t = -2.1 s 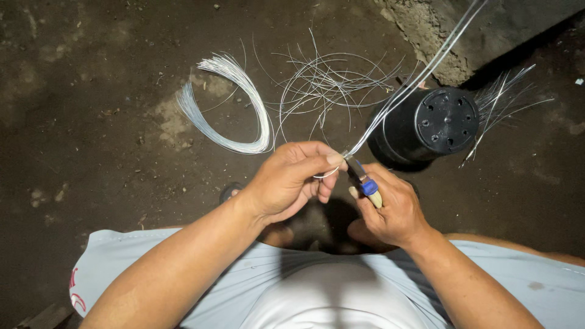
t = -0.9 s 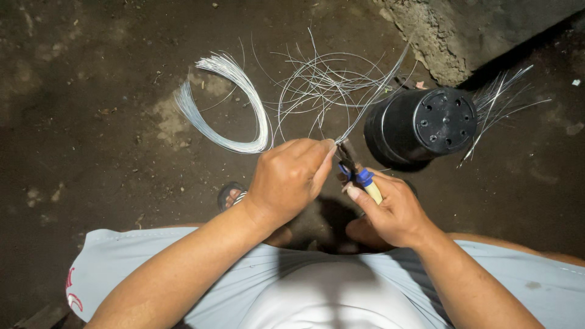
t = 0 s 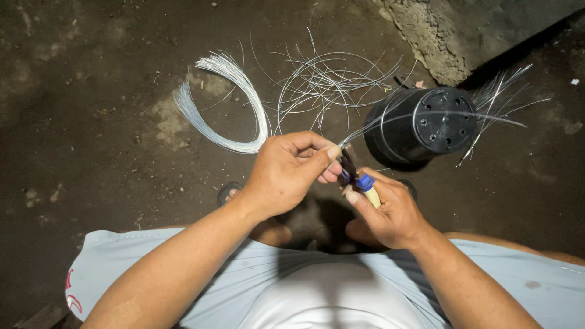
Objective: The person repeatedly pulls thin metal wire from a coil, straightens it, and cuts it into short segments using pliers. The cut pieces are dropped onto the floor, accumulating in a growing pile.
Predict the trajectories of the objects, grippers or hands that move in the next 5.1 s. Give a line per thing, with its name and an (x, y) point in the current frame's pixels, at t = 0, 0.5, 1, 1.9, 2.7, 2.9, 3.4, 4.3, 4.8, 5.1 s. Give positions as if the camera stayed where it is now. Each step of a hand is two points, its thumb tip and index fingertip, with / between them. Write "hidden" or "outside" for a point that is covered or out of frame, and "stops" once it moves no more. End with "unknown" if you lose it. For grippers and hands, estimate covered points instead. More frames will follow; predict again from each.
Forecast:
pliers with blue and cream handles: (360, 181) (362, 184) (362, 183) (363, 185) (418, 148) (419, 149) (408, 141) (382, 175) (361, 196) (364, 200)
small bunch of long thin wires: (411, 115) (421, 127) (436, 136) (428, 123) (459, 142) (459, 146) (458, 110) (388, 88) (394, 93) (414, 101)
left hand: (332, 153)/(339, 156) (330, 152)/(338, 160) (331, 152)/(342, 161) (329, 152)/(341, 161) (344, 174)/(357, 184) (345, 172)/(359, 185) (352, 180)/(359, 194) (334, 157)/(345, 136) (331, 163)/(344, 137) (330, 173)/(349, 143)
right hand: (350, 195)/(351, 192) (351, 195)/(358, 195) (351, 193)/(356, 190) (352, 198)/(345, 193) (380, 164)/(385, 144) (379, 169)/(384, 149) (381, 166)/(378, 152) (374, 189)/(365, 191) (367, 224)/(356, 229) (374, 223)/(366, 228)

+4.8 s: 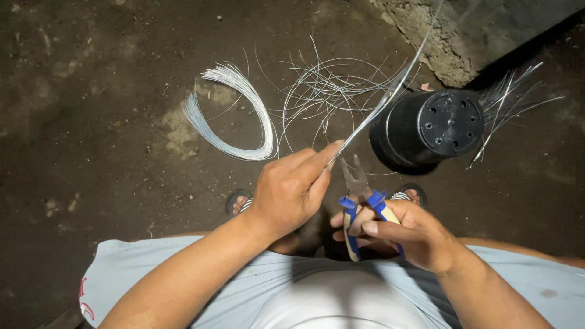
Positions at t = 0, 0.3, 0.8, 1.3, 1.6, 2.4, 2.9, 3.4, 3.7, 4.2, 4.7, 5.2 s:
pliers with blue and cream handles: (363, 199) (365, 203) (367, 205) (367, 205) (366, 204) (430, 146) (435, 151) (377, 183) (367, 187) (366, 186) (370, 188) (368, 184)
small bunch of long thin wires: (388, 95) (409, 102) (409, 103) (404, 102) (401, 103) (448, 106) (450, 108) (409, 99) (407, 104) (400, 100) (403, 99) (402, 96)
left hand: (329, 168)/(341, 142) (328, 178)/(346, 147) (320, 183)/(347, 150) (322, 186)/(344, 151) (323, 181)/(343, 149) (347, 175)/(360, 185) (358, 190)/(363, 182) (329, 166)/(330, 150) (324, 173)/(331, 151) (324, 173)/(328, 152) (333, 167)/(334, 156) (333, 164)/(334, 158)
right hand: (370, 227)/(359, 233) (376, 226)/(370, 231) (374, 221)/(357, 227) (377, 219)/(358, 226) (373, 217)/(357, 227) (385, 157)/(394, 162) (386, 154)/(394, 151) (369, 194)/(371, 187) (358, 198)/(359, 184) (358, 200)/(362, 187) (367, 199)/(368, 193) (362, 196)/(361, 187)

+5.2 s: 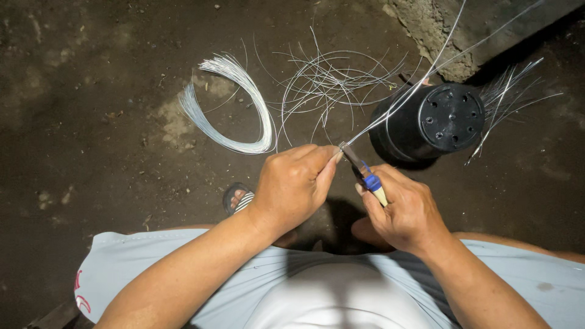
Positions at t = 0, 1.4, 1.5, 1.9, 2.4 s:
pliers with blue and cream handles: (370, 181) (369, 177) (370, 176) (418, 137) (447, 119)
small bunch of long thin wires: (409, 92) (407, 91) (410, 89) (401, 82) (417, 94)
right hand: (364, 193)/(363, 185) (366, 187)/(365, 179) (367, 187)/(365, 175) (411, 149)/(422, 145) (438, 136)/(457, 127)

